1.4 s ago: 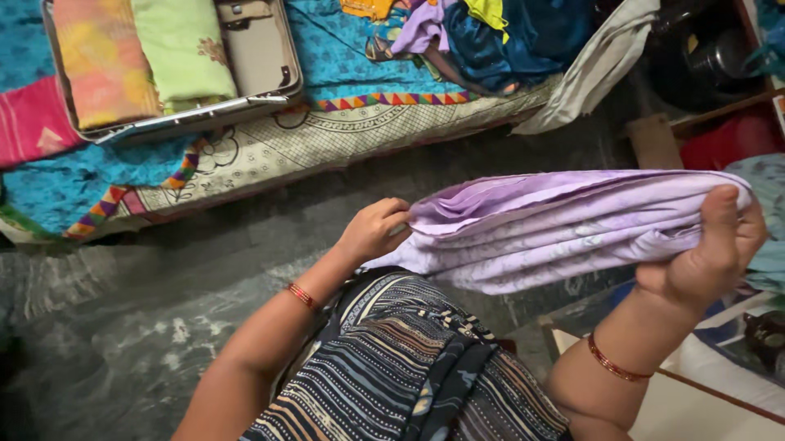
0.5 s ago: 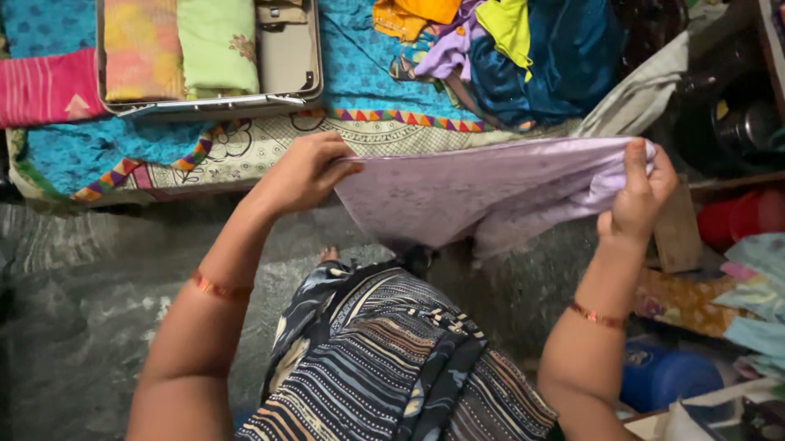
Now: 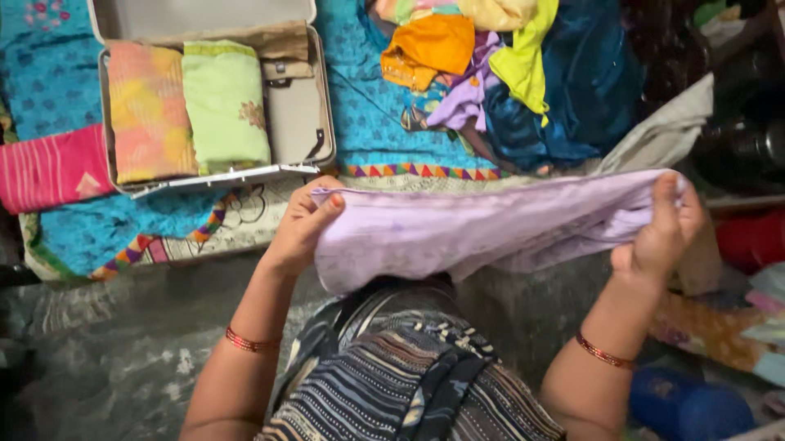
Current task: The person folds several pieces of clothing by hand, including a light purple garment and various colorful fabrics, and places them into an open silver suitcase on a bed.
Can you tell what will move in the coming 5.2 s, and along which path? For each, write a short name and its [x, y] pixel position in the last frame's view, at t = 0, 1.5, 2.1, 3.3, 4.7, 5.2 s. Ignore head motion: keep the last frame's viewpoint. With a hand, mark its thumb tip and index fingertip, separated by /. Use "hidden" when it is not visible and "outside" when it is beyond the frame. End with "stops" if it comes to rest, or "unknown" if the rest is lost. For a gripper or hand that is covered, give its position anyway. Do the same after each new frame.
light purple floral saree: [478, 227] [424, 106] [430, 201] [460, 259] outside [440, 114]
left hand: [339, 198]/[341, 204] [419, 132]/[431, 127] [355, 184]/[363, 165] [360, 249]/[366, 230] [340, 16]/[339, 5] [353, 168]/[369, 155]
right hand: [674, 175]/[659, 181] [442, 114]/[426, 100] [516, 207]/[505, 193] [625, 199]/[631, 191] outside [564, 121]/[557, 122]

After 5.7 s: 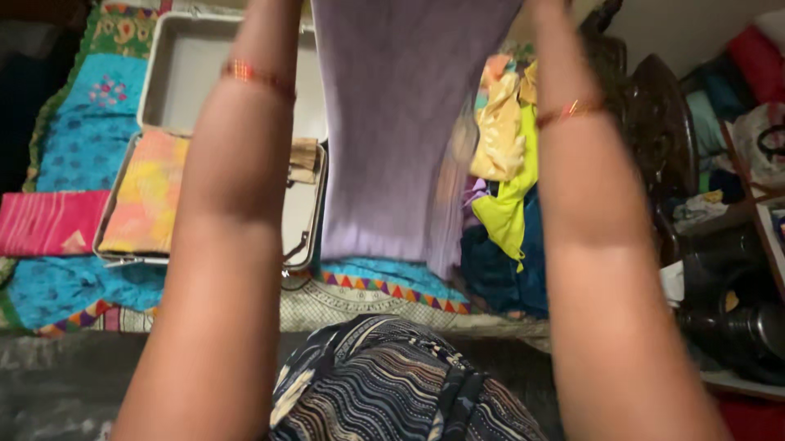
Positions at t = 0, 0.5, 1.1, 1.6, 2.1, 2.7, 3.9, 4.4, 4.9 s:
light purple floral saree: [399, 116] [405, 45] [391, 208] [393, 173] [400, 117] [392, 118] [391, 118] [391, 66] [384, 203]
left hand: [332, 31]/[332, 20] [299, 70]/[295, 58] [344, 315]/[349, 306] [347, 269]/[350, 262] [358, 105]/[359, 102] [356, 66]/[355, 72] [361, 120]/[364, 122] [344, 67]/[348, 73] [349, 238]/[345, 249]
right hand: [520, 20]/[541, 5] [577, 30]/[600, 5] [475, 293]/[476, 284] [480, 246]/[482, 237] [467, 93]/[470, 88] [430, 74]/[432, 71] [423, 111]/[416, 118] [438, 58]/[425, 64] [427, 229]/[429, 238]

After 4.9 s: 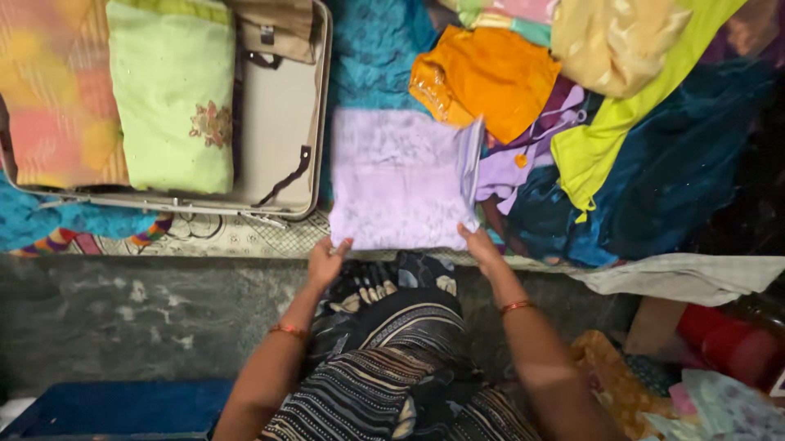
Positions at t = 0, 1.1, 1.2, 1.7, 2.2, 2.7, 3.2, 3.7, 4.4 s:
light purple floral saree: [402, 181] [403, 205] [402, 204] [390, 224] stops
plain lavender blouse: [515, 165] [515, 165] [515, 165] [513, 199] [522, 355] outside outside outside outside
left hand: [349, 236]/[343, 244] [360, 265]/[340, 255] [364, 257]/[338, 237] [443, 248]/[419, 209] [443, 356]/[469, 331] outside outside outside outside
right hand: [457, 224]/[457, 225] [459, 250]/[476, 247] [474, 225]/[499, 223] [500, 210]/[504, 210] [500, 385]/[522, 366] [417, 408]/[420, 380] outside/[429, 425] outside outside

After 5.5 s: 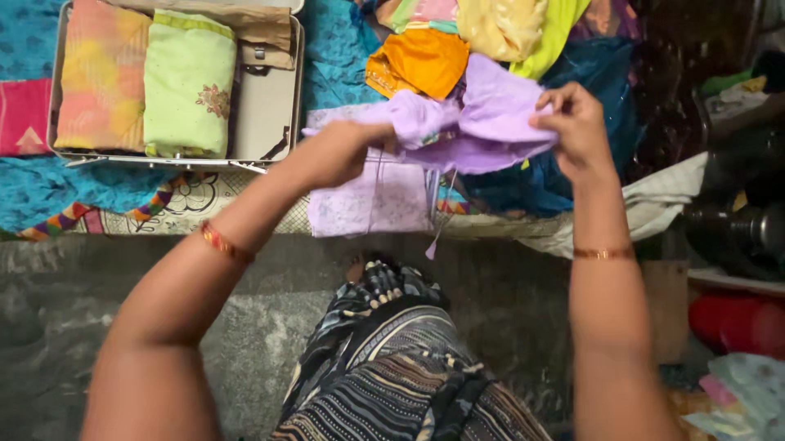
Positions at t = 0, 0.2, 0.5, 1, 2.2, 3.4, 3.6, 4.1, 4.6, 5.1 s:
plain lavender blouse: [472, 123] [417, 130] [396, 167] [398, 159] [396, 186] [398, 207] [395, 189] [306, 129] [364, 152] [343, 134]
left hand: [361, 155]/[386, 145] [365, 208]/[381, 202] [356, 235]/[351, 221] [378, 191]/[369, 196] [366, 203]/[357, 194] [374, 204]/[372, 165] [384, 179]/[396, 154] [297, 119]/[295, 105] [364, 161]/[360, 141] [302, 108]/[311, 96]
right hand: [534, 117]/[556, 120] [491, 171]/[512, 130] [451, 216]/[460, 199] [448, 188]/[457, 186] [409, 176]/[412, 159] [410, 207]/[388, 184] [436, 147]/[422, 129] [502, 157]/[501, 142] [411, 149]/[404, 133] [416, 174]/[408, 159]

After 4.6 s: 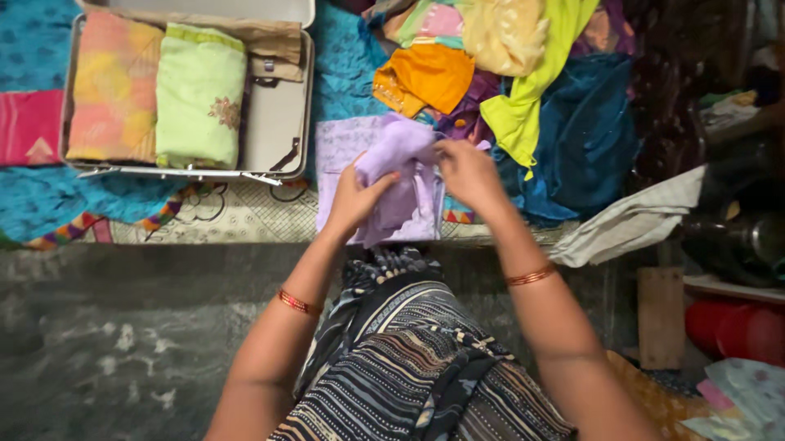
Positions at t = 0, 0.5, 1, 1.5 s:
plain lavender blouse: [395, 169] [375, 152] [361, 181] [376, 240]
left hand: [397, 178]/[391, 159] [345, 129]/[351, 116] [355, 180]/[352, 169] [371, 247]/[387, 250]
right hand: [441, 166]/[433, 150] [444, 190]/[433, 175] [462, 159]/[462, 155] [399, 256]/[382, 242]

